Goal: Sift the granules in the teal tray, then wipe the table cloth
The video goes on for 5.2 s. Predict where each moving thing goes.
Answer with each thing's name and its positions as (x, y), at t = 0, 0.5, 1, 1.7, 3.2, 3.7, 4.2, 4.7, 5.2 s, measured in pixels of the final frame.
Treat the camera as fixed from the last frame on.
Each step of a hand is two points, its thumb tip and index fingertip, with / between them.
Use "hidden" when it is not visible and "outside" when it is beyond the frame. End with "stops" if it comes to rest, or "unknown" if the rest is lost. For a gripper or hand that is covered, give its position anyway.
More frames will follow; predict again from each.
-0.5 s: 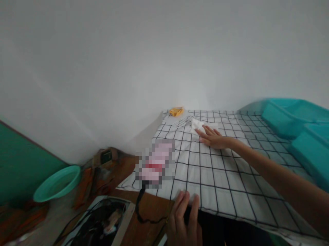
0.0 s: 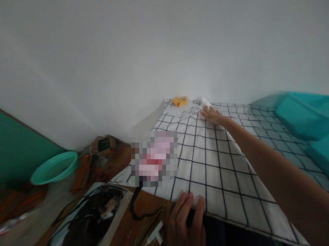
white paper tissue: (208, 107) (211, 166) (210, 161) (208, 118) hidden (265, 180) (223, 156) (218, 135) (244, 202)
left hand: (194, 217)/(201, 201) (191, 220)/(204, 197) (189, 221)/(203, 196) (195, 215)/(202, 198) (194, 210)/(203, 196) (191, 209)/(201, 190) (187, 211)/(200, 193) (188, 216)/(202, 193) (194, 215)/(202, 194)
right hand: (200, 113)/(200, 109) (227, 178)/(208, 163) (204, 188)/(189, 163) (198, 122)/(196, 116) unknown

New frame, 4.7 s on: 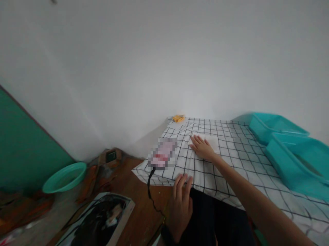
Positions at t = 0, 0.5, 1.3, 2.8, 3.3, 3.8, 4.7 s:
white paper tissue: (204, 142) (215, 179) (200, 165) (200, 125) (215, 133) (235, 144) (245, 161)
left hand: (183, 197)/(191, 179) (187, 196)/(192, 180) (186, 196)/(192, 181) (199, 199)/(195, 196) (186, 189)/(191, 181) (187, 186)/(191, 177) (184, 193)/(192, 178)
right hand: (190, 155)/(188, 150) (207, 198)/(197, 177) (189, 174)/(182, 160) (195, 126)/(196, 122) unknown

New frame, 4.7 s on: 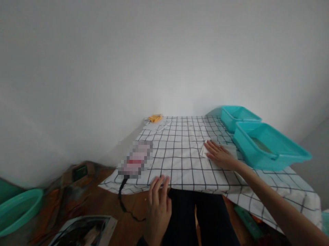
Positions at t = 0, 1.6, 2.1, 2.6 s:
white paper tissue: (219, 152) (201, 123) (192, 137) (178, 170)
right hand: (207, 155)/(204, 145) (196, 123)/(197, 120) (183, 139)/(177, 135) (168, 185)/(158, 172)

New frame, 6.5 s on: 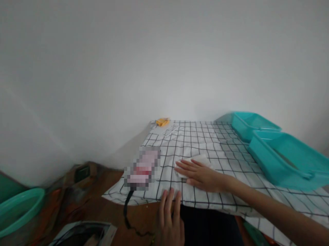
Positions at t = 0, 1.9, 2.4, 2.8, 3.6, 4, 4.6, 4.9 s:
white paper tissue: (195, 168) (231, 137) (222, 179) (214, 196) (271, 198) (291, 206) (241, 196) (208, 194)
left hand: (175, 213)/(179, 193) (177, 206)/(179, 191) (177, 207)/(180, 190) (175, 208)/(179, 189) (172, 212)/(181, 190) (175, 213)/(181, 190) (173, 214)/(181, 191) (175, 209)/(180, 189)
right hand: (186, 182)/(174, 169) (219, 136)/(219, 132) (207, 189)/(199, 171) (198, 212)/(190, 187) (256, 199)/(245, 179) (271, 204)/(260, 182) (223, 202)/(216, 180) (191, 212)/(188, 185)

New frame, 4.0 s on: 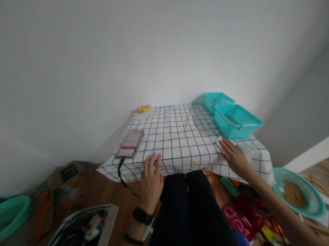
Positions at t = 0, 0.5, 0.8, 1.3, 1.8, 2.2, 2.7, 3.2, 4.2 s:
white paper tissue: (233, 150) (203, 151) (180, 154) (181, 155) (211, 147) (215, 150) (196, 150) (180, 153) (195, 133)
right hand: (222, 152)/(218, 142) (192, 157)/(188, 146) (169, 167)/(166, 152) (168, 167)/(164, 153) (202, 155)/(197, 142) (206, 154)/(202, 141) (184, 159)/(180, 144) (171, 164)/(165, 152) (192, 139)/(186, 132)

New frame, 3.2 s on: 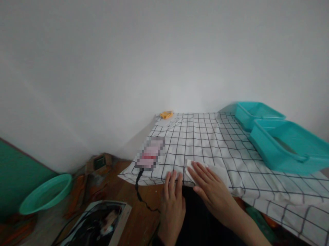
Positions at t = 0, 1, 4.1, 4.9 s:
white paper tissue: (207, 175) (223, 150) (229, 136) (235, 142)
right hand: (195, 187)/(188, 169) (220, 157)/(213, 146) (221, 138)/(223, 132) (226, 145)/(227, 137)

